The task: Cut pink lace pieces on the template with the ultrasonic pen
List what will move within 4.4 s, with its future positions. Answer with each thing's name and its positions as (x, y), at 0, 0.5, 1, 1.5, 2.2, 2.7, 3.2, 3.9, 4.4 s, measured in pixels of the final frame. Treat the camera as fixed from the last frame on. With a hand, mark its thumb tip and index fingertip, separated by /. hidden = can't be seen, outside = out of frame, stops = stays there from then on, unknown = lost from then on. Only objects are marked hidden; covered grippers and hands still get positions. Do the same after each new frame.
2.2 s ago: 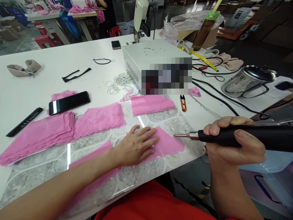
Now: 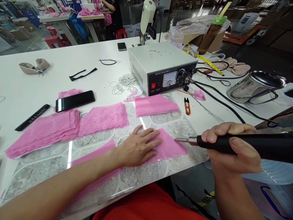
black ultrasonic pen: (245, 145) (231, 135) (225, 134) (209, 129) (203, 127) (191, 128) (186, 127) (171, 136) (169, 136)
left hand: (157, 153)/(161, 141) (156, 153)/(161, 142) (157, 155)/(162, 142) (129, 165)/(136, 150) (130, 168)/(136, 152) (130, 173)/(136, 155) (130, 175)/(135, 157) (131, 196)/(138, 172) (131, 197)/(138, 173)
right hand: (229, 139)/(233, 134) (216, 134)/(218, 125) (217, 134)/(217, 126) (193, 127)/(195, 122) (185, 126)/(189, 123) (170, 127)/(174, 121) (164, 126)/(169, 122) (149, 136)/(153, 129) (145, 138)/(153, 132)

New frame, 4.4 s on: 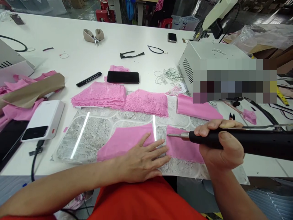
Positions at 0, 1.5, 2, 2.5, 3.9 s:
black ultrasonic pen: (238, 141) hidden hidden (253, 169) (253, 169)
pink lace piece with mesh lining: (185, 147) (185, 147) (190, 147) (137, 140) (132, 148)
left hand: (162, 176)/(170, 159) (185, 137)/(182, 142) (213, 154)/(215, 156) (130, 133)/(138, 131) (95, 158)/(105, 157)

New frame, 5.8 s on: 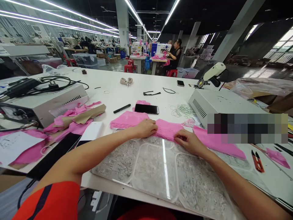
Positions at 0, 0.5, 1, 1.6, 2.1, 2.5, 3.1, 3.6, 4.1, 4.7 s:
pink lace piece: (168, 130) (166, 129) (151, 153) (153, 156) stops
pink lace piece: hidden hidden (168, 131) (168, 131) (166, 130) (172, 131) (209, 168) (212, 177) (208, 174) (208, 174)
left hand: (156, 132)/(155, 133) (158, 124)/(155, 128) (133, 151)/(129, 156) (145, 138)/(148, 140) (153, 132)/(153, 133) (178, 135)/(168, 134) (189, 173)/(186, 174) (198, 175)/(193, 175) (202, 139)/(200, 138) (198, 139)/(199, 140)
right hand: (175, 138)/(175, 140) (172, 135)/(172, 132) (167, 166)/(162, 168) (154, 133)/(153, 136) (157, 128)/(159, 133) (172, 120)/(172, 123) (239, 182)/(240, 187) (243, 193)/(245, 197) (250, 176)/(250, 183) (222, 150)/(217, 147)

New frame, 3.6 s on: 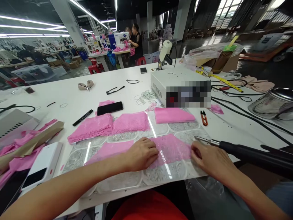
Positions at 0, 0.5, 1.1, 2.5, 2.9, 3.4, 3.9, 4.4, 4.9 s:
sheer pink mesh piece: (173, 115) (176, 114) (173, 114) (172, 114) (173, 114) (171, 113) (168, 145) (175, 146) (170, 151)
left hand: (157, 154)/(155, 156) (162, 120)/(161, 119) (159, 121)/(160, 122) (161, 121)/(160, 120) (166, 122)/(165, 117) (165, 110)/(165, 114) (158, 155)/(157, 158) (172, 145)/(171, 149) (183, 140)/(189, 141)
right hand: (193, 151)/(195, 153) (192, 137)/(194, 142) (177, 123)/(174, 122) (171, 118)/(170, 120) (171, 117)/(172, 121) (175, 117)/(173, 115) (187, 150)/(180, 151) (202, 148)/(198, 147) (196, 146)/(198, 151)

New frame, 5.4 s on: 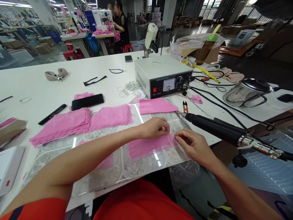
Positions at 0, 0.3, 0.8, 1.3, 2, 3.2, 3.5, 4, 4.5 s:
sheer pink mesh piece: (152, 144) (160, 139) (154, 140) (149, 142) (141, 145) (70, 173) (50, 181) (24, 191) (37, 185)
left hand: (165, 133)/(165, 135) (156, 133)/(156, 133) (147, 133)/(143, 134) (143, 133)/(140, 133) (138, 133)/(136, 132) (80, 158)/(82, 156) (82, 156)/(84, 156) (64, 165)/(65, 164) (57, 171)/(67, 168)
right hand: (176, 136)/(176, 141) (172, 133)/(171, 136) (170, 134)/(171, 139) (167, 132)/(167, 131) (168, 134)/(166, 134) (125, 137)/(128, 138) (121, 157)/(125, 157) (109, 160)/(114, 163) (111, 151)/(116, 152)

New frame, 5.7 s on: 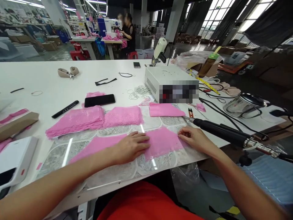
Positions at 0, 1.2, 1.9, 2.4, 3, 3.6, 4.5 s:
sheer pink mesh piece: (163, 141) (163, 144) (145, 108) (135, 94) (137, 96) (131, 95) (125, 123)
left hand: (146, 151)/(150, 148) (174, 134)/(175, 135) (142, 94)/(141, 96) (137, 82)/(134, 81) (138, 95)/(137, 93) (132, 92)/(130, 92) (123, 111)/(118, 117)
right hand: (180, 135)/(180, 138) (182, 142)/(181, 142) (183, 142)/(182, 144) (183, 144)/(182, 145) (172, 124)/(170, 125) (168, 122)/(166, 122) (139, 103)/(139, 105)

